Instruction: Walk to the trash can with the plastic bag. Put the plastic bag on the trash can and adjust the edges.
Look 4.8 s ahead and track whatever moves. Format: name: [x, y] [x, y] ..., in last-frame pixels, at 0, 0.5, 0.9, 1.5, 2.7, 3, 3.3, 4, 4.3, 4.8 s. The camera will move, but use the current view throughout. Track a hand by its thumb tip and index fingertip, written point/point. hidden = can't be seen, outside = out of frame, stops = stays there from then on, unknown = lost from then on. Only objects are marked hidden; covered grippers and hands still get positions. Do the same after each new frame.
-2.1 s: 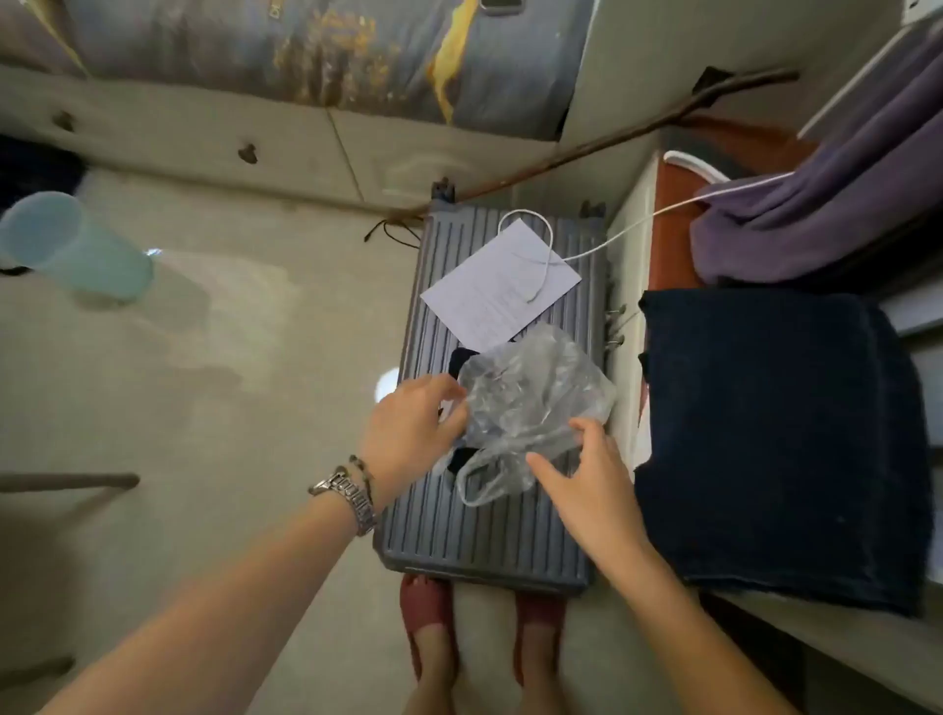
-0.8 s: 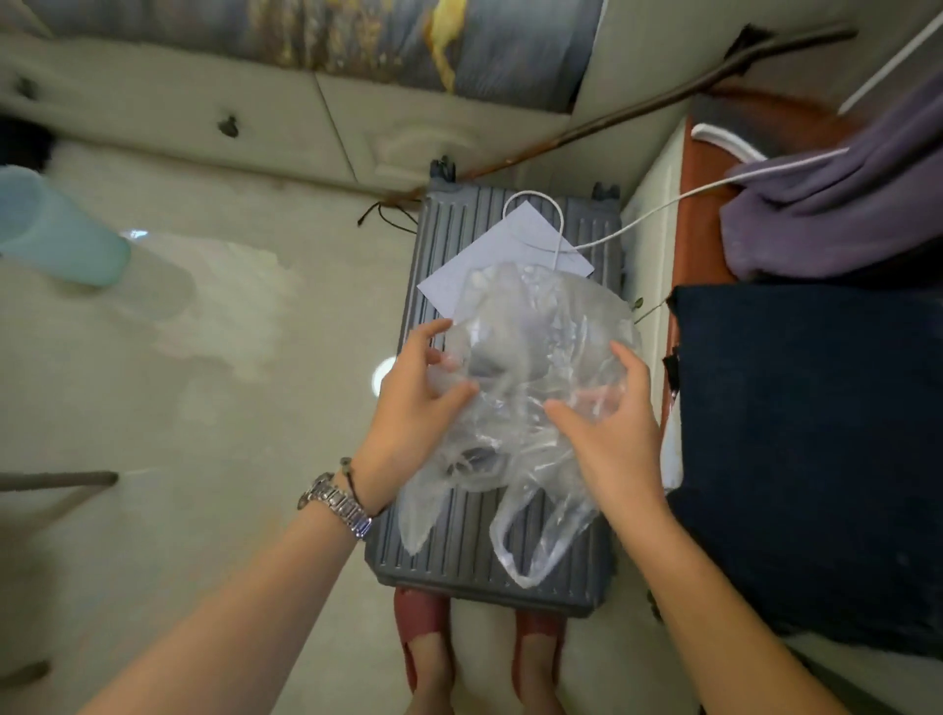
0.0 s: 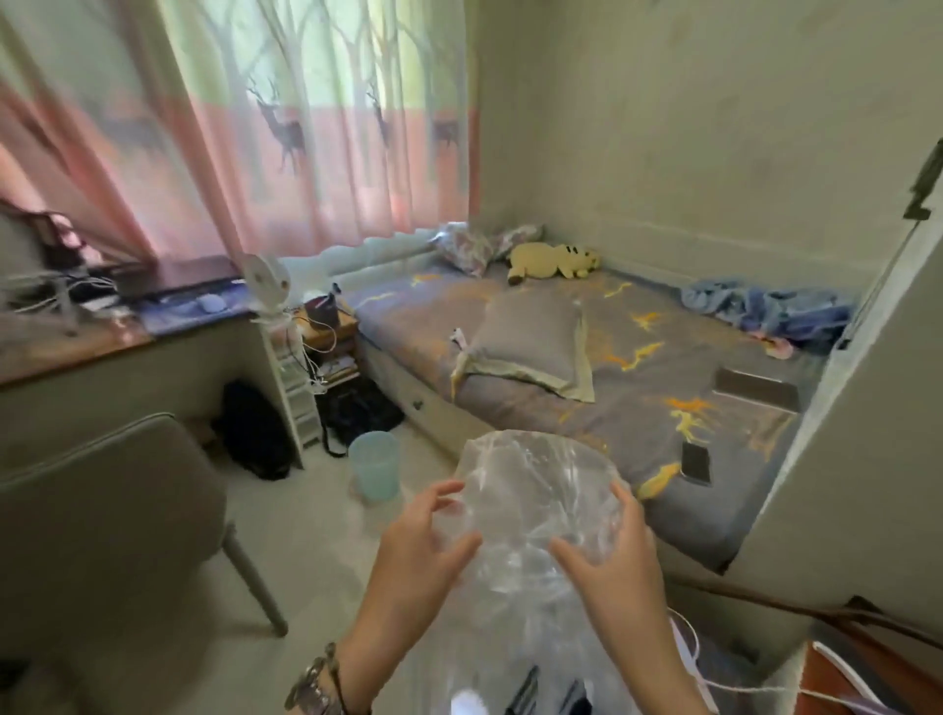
clear plastic bag: [528, 538] [268, 413] [226, 370] [343, 347] [383, 365] [394, 385] [393, 410] [383, 445] [382, 453] [383, 466]
left hand: [480, 534]/[471, 488] [225, 415]/[225, 381] [196, 368]/[199, 341] [323, 341]/[322, 328] [370, 359]/[366, 356] [380, 379]/[373, 377] [379, 402]/[369, 404] [372, 438]/[367, 436] [371, 446]/[366, 441] [369, 453]/[369, 449]
right hand: [546, 541]/[606, 473] [297, 420]/[352, 364] [259, 370]/[309, 326] [364, 347]/[390, 321] [397, 358]/[406, 343] [405, 378]/[422, 368] [401, 400]/[410, 394] [387, 436]/[385, 428] [384, 446]/[379, 438] [378, 456]/[376, 449]

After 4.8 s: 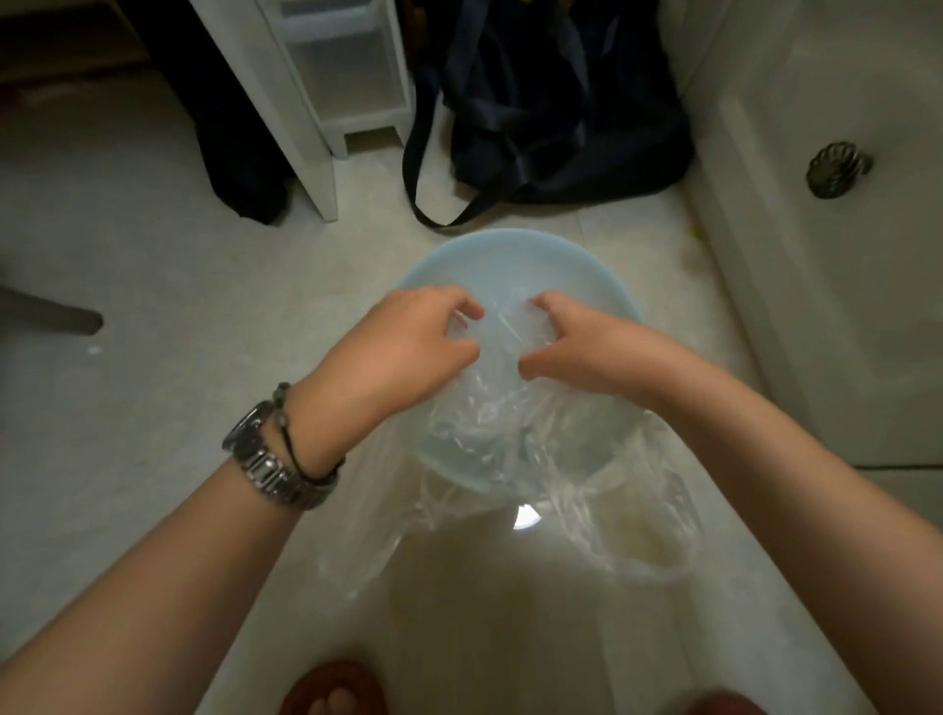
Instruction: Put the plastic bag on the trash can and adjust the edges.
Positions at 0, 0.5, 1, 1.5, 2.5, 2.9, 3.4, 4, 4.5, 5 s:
clear plastic bag: [508, 427] [515, 436] [511, 419] [508, 403] [516, 374] [514, 371] [505, 369] [520, 385] [521, 374] [527, 348]
left hand: [473, 339]/[485, 306] [486, 321]/[468, 275] [452, 388]/[468, 365] [466, 315]/[443, 263] [398, 313]/[436, 311] [446, 376]/[400, 288] [436, 411]/[380, 259] [458, 354]/[473, 341] [459, 326]/[462, 321] [447, 302]/[470, 291]
right hand: [511, 362]/[520, 303] [532, 315]/[529, 261] [591, 379]/[558, 349] [561, 289]/[559, 277] [629, 274]/[594, 291] [602, 353]/[627, 212] [617, 351]/[645, 213] [551, 305]/[523, 306] [575, 300]/[551, 266] [580, 284]/[541, 200]

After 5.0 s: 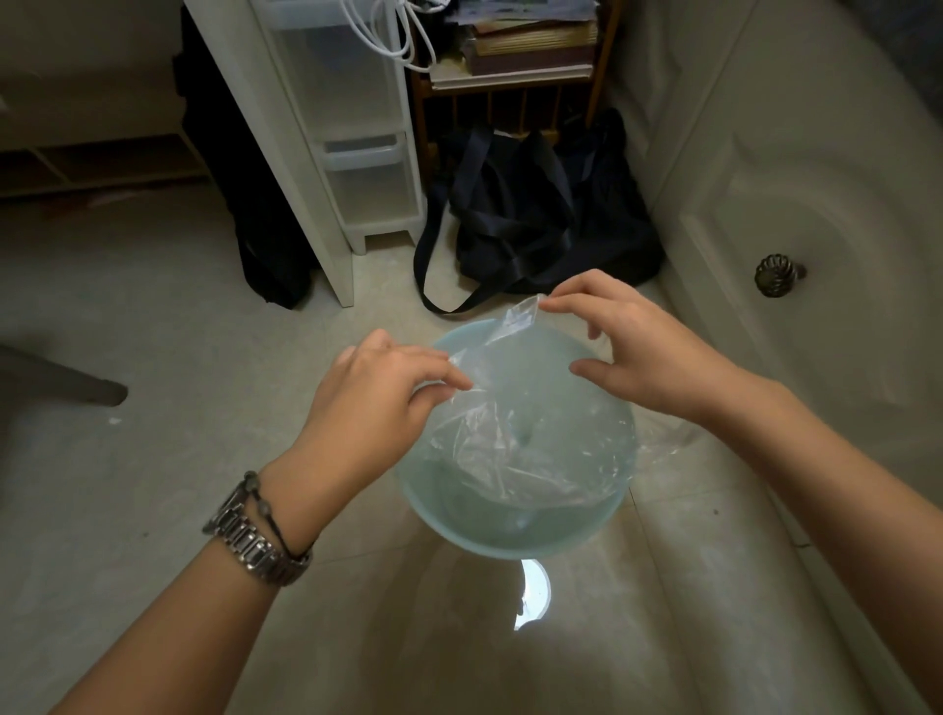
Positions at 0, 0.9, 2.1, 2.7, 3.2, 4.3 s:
clear plastic bag: [523, 420] [514, 419] [520, 434] [508, 436] [508, 440] [510, 446]
left hand: [454, 379]/[474, 370] [456, 373]/[435, 321] [442, 517]/[438, 448] [424, 536]/[429, 517] [430, 555]/[428, 546] [449, 558]/[460, 540]
right hand: [569, 365]/[533, 296] [549, 395]/[531, 303] [609, 532]/[590, 461] [613, 534]/[603, 516] [615, 545]/[612, 535] [609, 551]/[592, 545]

